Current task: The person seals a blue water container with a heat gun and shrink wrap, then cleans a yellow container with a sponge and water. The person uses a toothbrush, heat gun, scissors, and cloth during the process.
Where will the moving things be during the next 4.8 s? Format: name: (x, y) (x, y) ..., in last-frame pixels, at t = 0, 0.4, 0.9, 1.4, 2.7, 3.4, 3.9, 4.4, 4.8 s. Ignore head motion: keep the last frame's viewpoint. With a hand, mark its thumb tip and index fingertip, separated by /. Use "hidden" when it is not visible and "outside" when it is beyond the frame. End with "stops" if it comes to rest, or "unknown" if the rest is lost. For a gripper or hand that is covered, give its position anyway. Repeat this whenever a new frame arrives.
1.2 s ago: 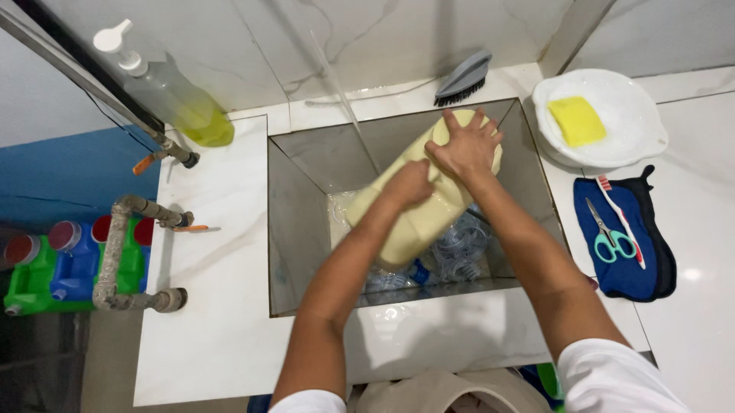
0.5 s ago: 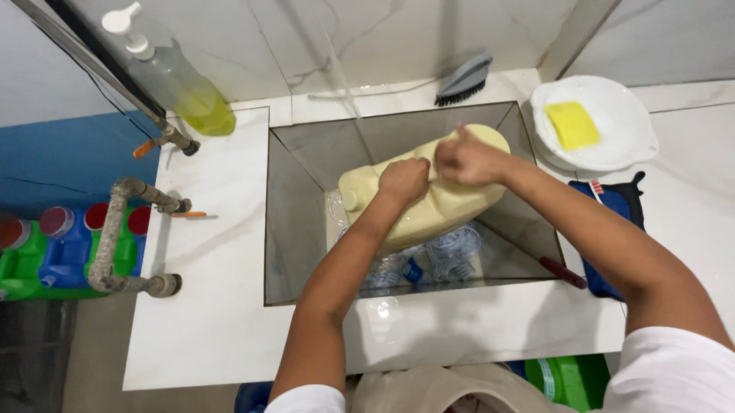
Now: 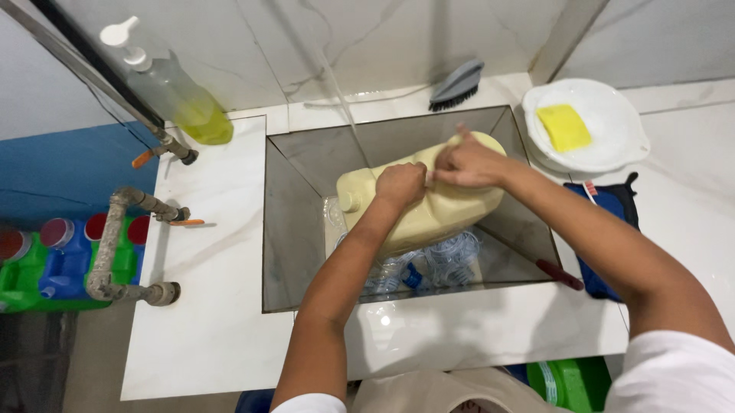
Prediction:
yellow plastic water container: (420, 201) (403, 208) (380, 225) (372, 244) (370, 253) stops
large yellow screw cap: (473, 157) (460, 165) (354, 143) (360, 109) (359, 100) (427, 166) (401, 172) (407, 161) (413, 158)
translucent white inner lid: hidden (445, 190) (406, 212) (378, 251) (381, 265) (378, 115) (370, 123) (377, 114) (376, 116)
left hand: (419, 182)/(416, 177) (396, 196)/(394, 184) (359, 229)/(357, 217) (347, 249)/(345, 231) (366, 238)/(362, 233) (362, 106)/(362, 91) (362, 108)/(366, 105) (359, 97)/(358, 104) (374, 110)/(377, 107)
right hand: (436, 173)/(436, 158) (457, 182)/(432, 138) (363, 120)/(375, 126) (361, 144)/(352, 140) (366, 141)/(357, 138) (394, 147)/(395, 126) (368, 149)/(375, 136) (370, 148)/(362, 139) (378, 134)/(383, 125)

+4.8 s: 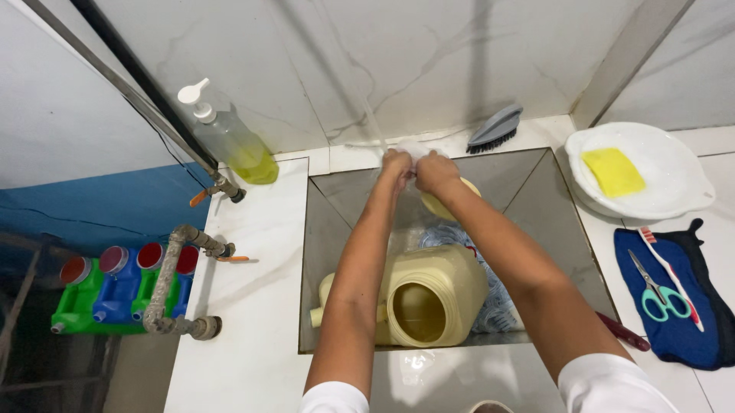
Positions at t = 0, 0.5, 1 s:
large yellow screw cap: (450, 198) (432, 202) (468, 212)
translucent white inner lid: (413, 158) (405, 156) (417, 184)
left hand: (412, 153)/(414, 150) (385, 143)/(381, 148) (417, 163)/(409, 157)
right hand: (416, 176)/(420, 166) (398, 178)/(395, 163) (442, 193)/(443, 177)

